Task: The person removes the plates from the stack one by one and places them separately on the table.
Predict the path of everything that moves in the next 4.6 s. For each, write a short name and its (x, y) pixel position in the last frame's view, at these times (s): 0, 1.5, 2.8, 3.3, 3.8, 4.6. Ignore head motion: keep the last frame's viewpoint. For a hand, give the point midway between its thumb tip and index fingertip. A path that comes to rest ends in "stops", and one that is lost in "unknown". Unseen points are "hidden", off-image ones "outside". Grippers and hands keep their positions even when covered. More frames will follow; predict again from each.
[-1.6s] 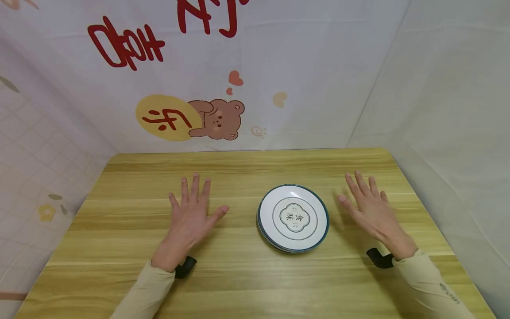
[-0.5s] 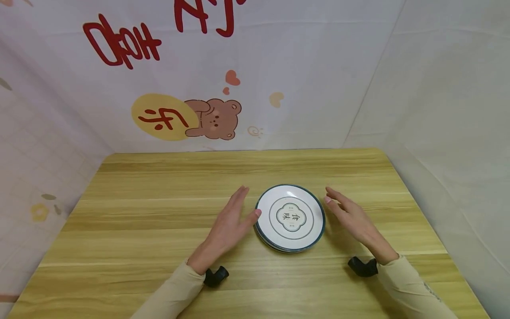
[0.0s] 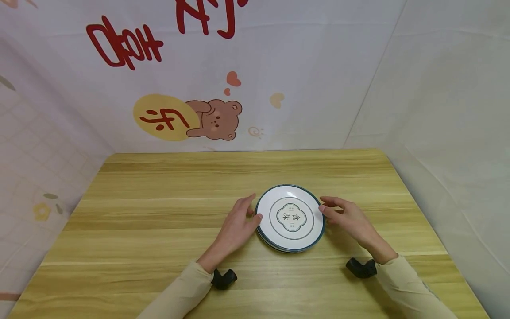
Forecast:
white plate with flower-shaped emblem: (291, 217) (294, 218) (299, 217) (303, 211) (310, 203) (328, 189)
right hand: (322, 204) (322, 208) (327, 203) (333, 201) (341, 194) (360, 184)

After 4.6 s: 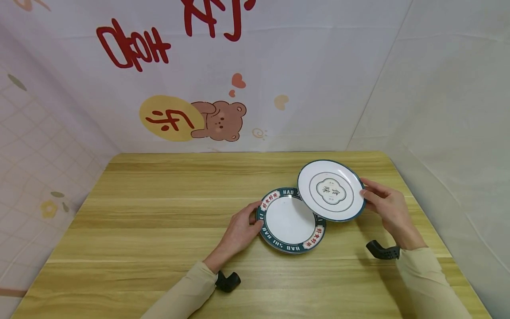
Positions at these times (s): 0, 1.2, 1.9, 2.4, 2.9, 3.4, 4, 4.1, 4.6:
white plate with flower-shaped emblem: (331, 191) (348, 183) stops
right hand: (363, 186) (378, 181) (377, 180) (380, 182) (381, 178) (371, 181) (352, 192) (350, 194) (335, 203)

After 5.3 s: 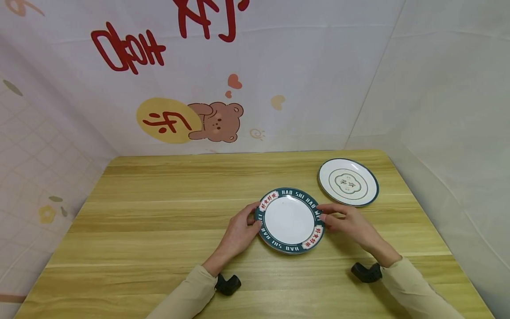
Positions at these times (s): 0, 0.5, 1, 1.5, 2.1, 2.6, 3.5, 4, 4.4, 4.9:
plate with teal lettered rim: (290, 221) (291, 220) (292, 219) (294, 220) (298, 218) (300, 213) (301, 193) (295, 183) (291, 179) (289, 176)
plate with orange sunburst pattern: hidden hidden hidden hidden (289, 221) (286, 223) (281, 225) (275, 226) (268, 227) (266, 228)
left hand: (261, 213) (261, 213) (262, 210) (261, 213) (259, 213) (255, 214) (250, 216) (244, 218) (237, 219) (234, 220)
right hand: (321, 214) (319, 215) (320, 213) (322, 212) (328, 210) (331, 205) (332, 190) (326, 183) (321, 179) (318, 176)

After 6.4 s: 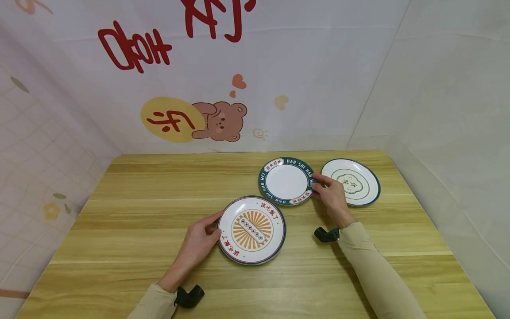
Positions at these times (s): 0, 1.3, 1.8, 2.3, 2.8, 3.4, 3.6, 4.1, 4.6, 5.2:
plate with orange sunburst pattern: (252, 229) (247, 231) (249, 231) (254, 235) (259, 238) (259, 237) (257, 237) stops
left hand: (220, 223) (214, 223) (216, 224) (222, 227) (227, 227) (231, 228) (229, 227) (227, 228) stops
right hand: (314, 180) (315, 183) (314, 191) (307, 205) (300, 215) (294, 222) (292, 222) (289, 225) stops

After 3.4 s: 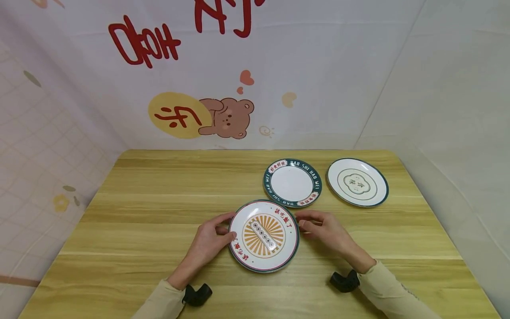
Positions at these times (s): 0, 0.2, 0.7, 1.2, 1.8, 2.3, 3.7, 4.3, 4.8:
plate with orange sunburst pattern: (264, 235) (262, 235) (260, 235) (260, 235) (258, 235) (256, 237) (235, 221) (226, 214) (219, 205)
left hand: (236, 225) (234, 224) (232, 225) (232, 225) (229, 225) (229, 229) (202, 217) (193, 214) (187, 206)

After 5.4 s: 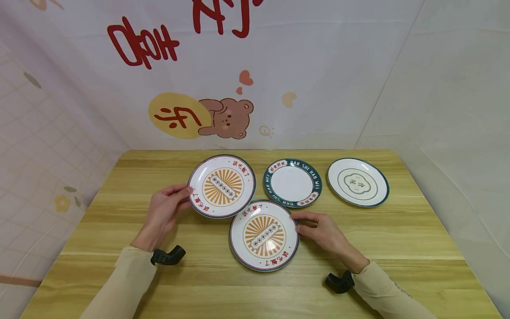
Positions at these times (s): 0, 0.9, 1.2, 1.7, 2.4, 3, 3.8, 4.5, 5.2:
plate with orange sunburst pattern: (222, 186) (225, 176) (228, 177) stops
left hand: (190, 188) (196, 179) (200, 179) (202, 179) (203, 179) (201, 179) (192, 175) (214, 200) (228, 221)

